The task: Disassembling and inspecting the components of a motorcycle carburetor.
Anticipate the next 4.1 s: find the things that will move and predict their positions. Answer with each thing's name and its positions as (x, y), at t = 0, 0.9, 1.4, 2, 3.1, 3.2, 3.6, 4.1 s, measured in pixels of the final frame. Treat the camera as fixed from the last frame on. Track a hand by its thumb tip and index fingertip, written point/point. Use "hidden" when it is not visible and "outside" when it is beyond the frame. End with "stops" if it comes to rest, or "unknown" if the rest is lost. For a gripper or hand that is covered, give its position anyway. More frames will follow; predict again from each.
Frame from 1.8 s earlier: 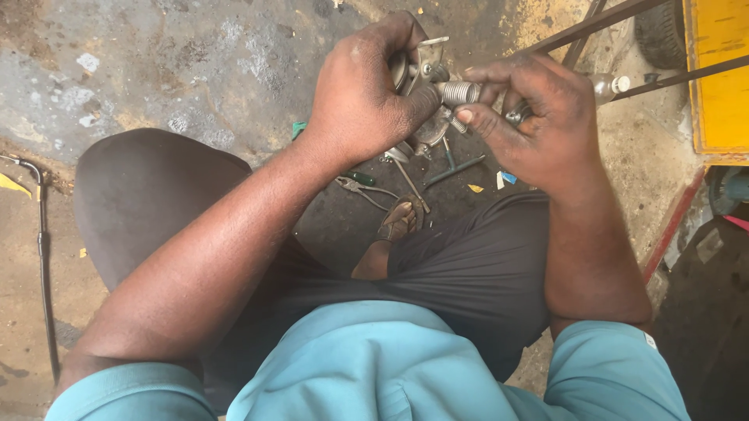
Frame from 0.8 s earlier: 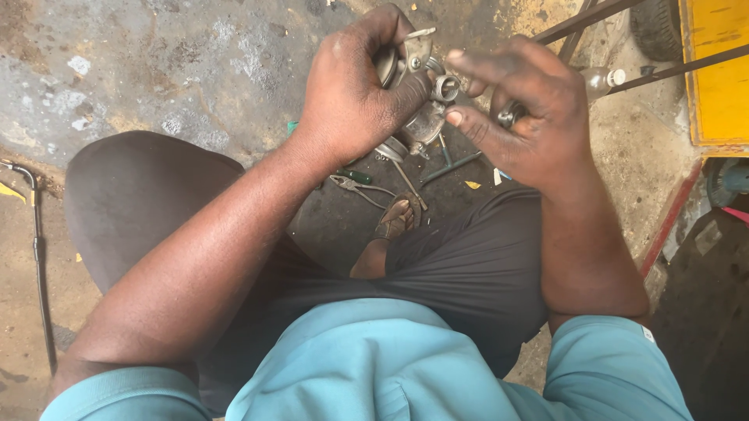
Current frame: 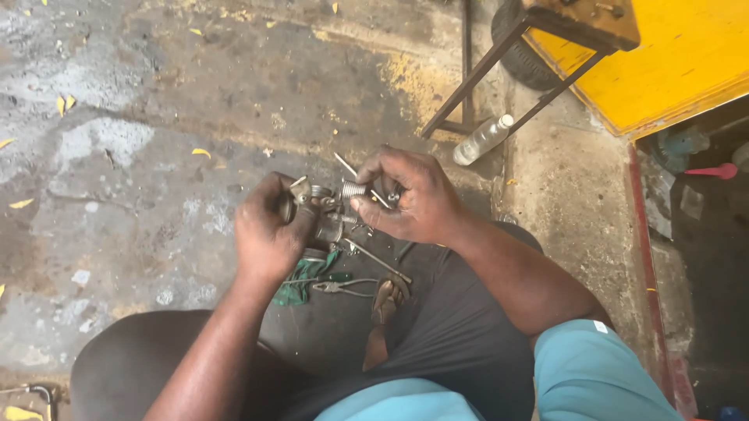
steel coil spring: (353, 191) (335, 202) (327, 204) (332, 203) hidden hidden (317, 201) (331, 201)
metal throttle cam plate: (393, 196) (381, 202) (374, 205) (378, 204) hidden hidden (369, 200) (379, 178)
left hand: (311, 201)/(301, 202) (314, 196)/(304, 194) (310, 197)/(293, 195) (314, 194)/(295, 195) (311, 194)/(306, 186) (307, 192)/(302, 183) (303, 194)/(297, 197) (315, 195)/(300, 196)
right hand: (354, 205)/(361, 186) (349, 213)/(330, 190) (339, 215)/(325, 191) (337, 227)/(339, 191) (342, 217)/(321, 196) (345, 213)/(322, 190) (329, 224)/(322, 197) (348, 180)/(350, 164)

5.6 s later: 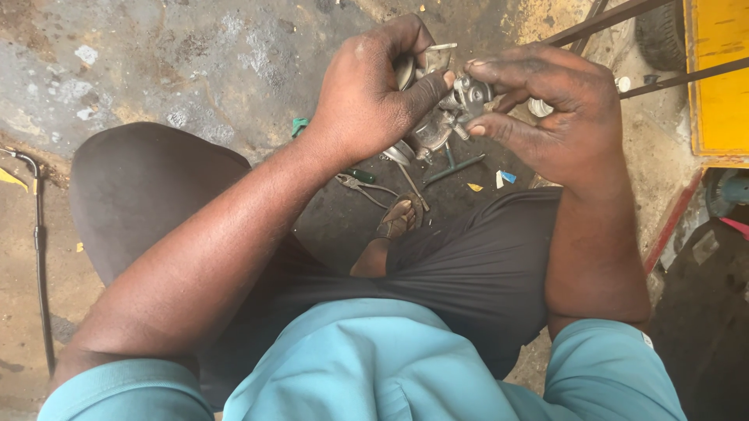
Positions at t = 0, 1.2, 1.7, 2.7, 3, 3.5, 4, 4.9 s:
metal throttle cam plate: (474, 96) (469, 99) (504, 81) (472, 102) (471, 107) (477, 122) (474, 125) (468, 119)
left hand: (448, 80)/(418, 68) (440, 94)/(419, 70) (439, 93)/(416, 68) (435, 99)/(416, 75) (441, 93)/(416, 72) (444, 105)/(426, 70) (441, 108)/(431, 74) (443, 101)/(431, 76)
right hand: (468, 128)/(479, 72) (459, 137)/(474, 75) (499, 108)/(509, 56) (462, 134)/(469, 84) (466, 132)/(489, 47) (476, 148)/(493, 75) (468, 155)/(486, 91) (459, 154)/(478, 90)

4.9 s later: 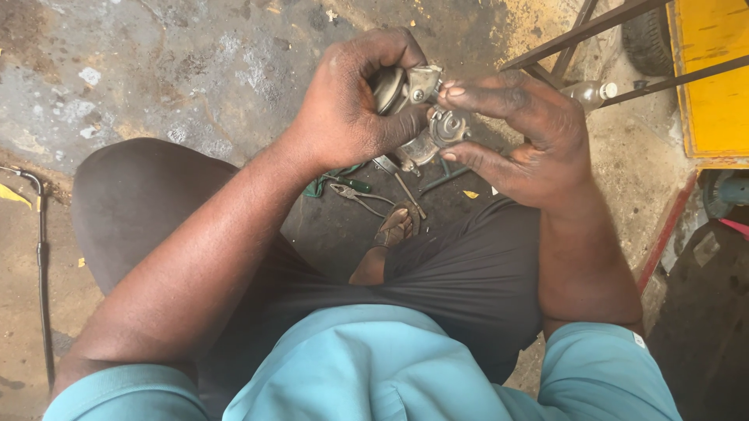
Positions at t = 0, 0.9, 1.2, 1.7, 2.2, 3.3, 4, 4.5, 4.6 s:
metal carburetor body: (417, 124) (410, 119) (407, 115) (410, 107) (407, 113) (407, 112) (397, 117) (397, 104) (395, 96)
metal throttle cam plate: (448, 126) (445, 110) (443, 100) (444, 103) (441, 106) (444, 97) (422, 107) (412, 105) (412, 94)
left hand: (425, 110)/(412, 87) (426, 87)/(396, 77) (420, 82)/(395, 74) (420, 90)/(395, 77) (428, 91)/(395, 79) (438, 93)/(395, 77) (408, 110)/(389, 84) (403, 96)/(388, 44) (401, 93)/(384, 44)
right hand: (442, 160)/(454, 98) (430, 139)/(447, 83) (424, 129)/(455, 72) (429, 134)/(449, 78) (430, 136)/(447, 83) (419, 144)/(453, 69) (437, 128)/(443, 42) (430, 111)/(423, 65) (433, 101)/(425, 62)

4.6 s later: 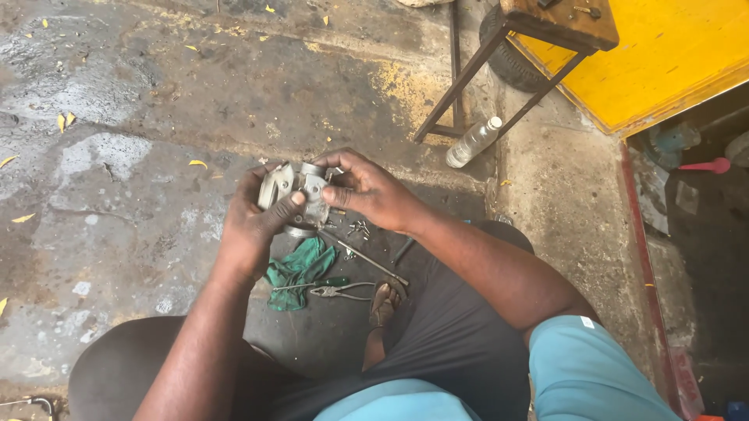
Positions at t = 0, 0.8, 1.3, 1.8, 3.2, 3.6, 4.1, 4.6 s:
metal throttle cam plate: (312, 193) (315, 191) (318, 194) (317, 195) (315, 186) (327, 187) (318, 191) (319, 193)
left hand: (300, 197)/(281, 169) (303, 198)/(279, 173) (309, 203)/(280, 172) (310, 204)/(281, 172) (291, 179)/(272, 169) (293, 177)/(269, 169) (287, 177)/(272, 174) (291, 182)/(273, 176)
right hand: (325, 193)/(314, 168) (326, 190)/(312, 175) (328, 193)/(313, 175) (328, 193)/(313, 175) (325, 205)/(312, 158) (323, 208)/(331, 170) (310, 216)/(330, 176) (307, 211)/(326, 180)

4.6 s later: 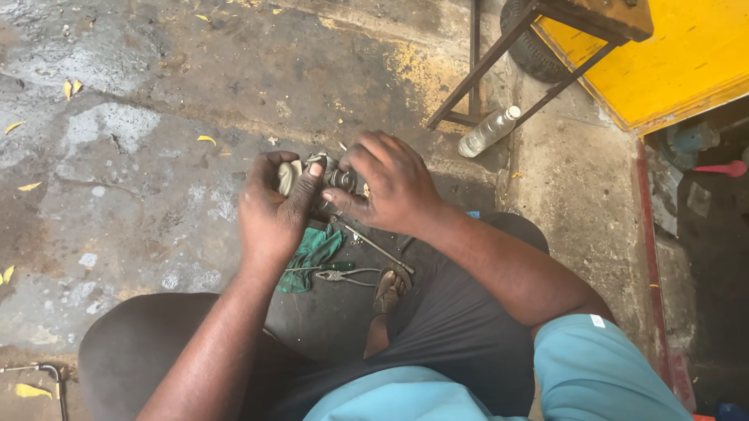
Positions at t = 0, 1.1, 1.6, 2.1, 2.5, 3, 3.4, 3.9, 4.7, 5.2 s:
metal carburetor body: (316, 187) hidden (332, 189) (344, 186) (330, 178) (323, 172) (320, 171) (324, 175) (340, 191) (338, 191)
metal throttle cam plate: (341, 180) hidden hidden hidden (347, 154) (338, 145) (330, 142) (339, 148) (358, 180) (353, 178)

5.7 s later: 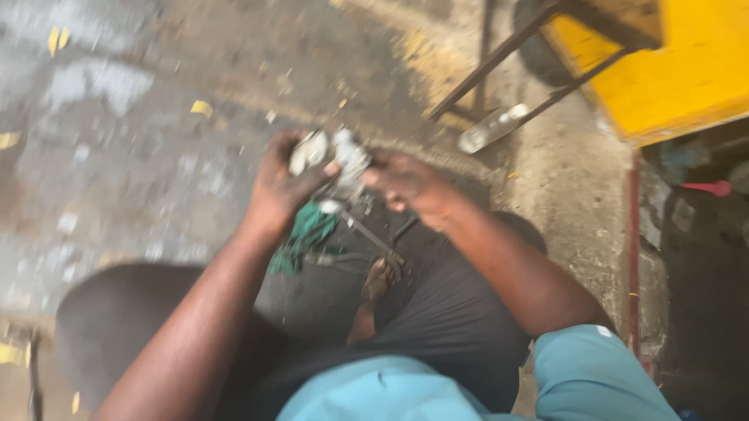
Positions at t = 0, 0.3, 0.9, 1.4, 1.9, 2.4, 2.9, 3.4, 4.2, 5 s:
metal carburetor body: (331, 167) (339, 170) (338, 168) (334, 170) (338, 178) (337, 178) (343, 176) (331, 186) stops
small metal nut: hidden hidden hidden (395, 132) (364, 162) (359, 160) (356, 163) (352, 166) (354, 182) (353, 175)
left hand: (333, 167)/(313, 138) (347, 178)/(319, 141) (352, 169)/(317, 145) (348, 164)/(307, 148) (352, 168)/(312, 153) (349, 165)/(310, 153) (347, 171)/(308, 156) (341, 170)/(314, 166) (346, 181)/(311, 169) (343, 178)/(311, 167)
right hand: (365, 174)/(352, 162) (380, 160)/(360, 162) (388, 142)/(373, 158) (399, 133)/(393, 119) (370, 163)/(366, 152) (369, 171)/(367, 156) (385, 154)/(376, 144) (358, 182)/(353, 163) (353, 194)/(366, 175) (360, 190)/(358, 172)

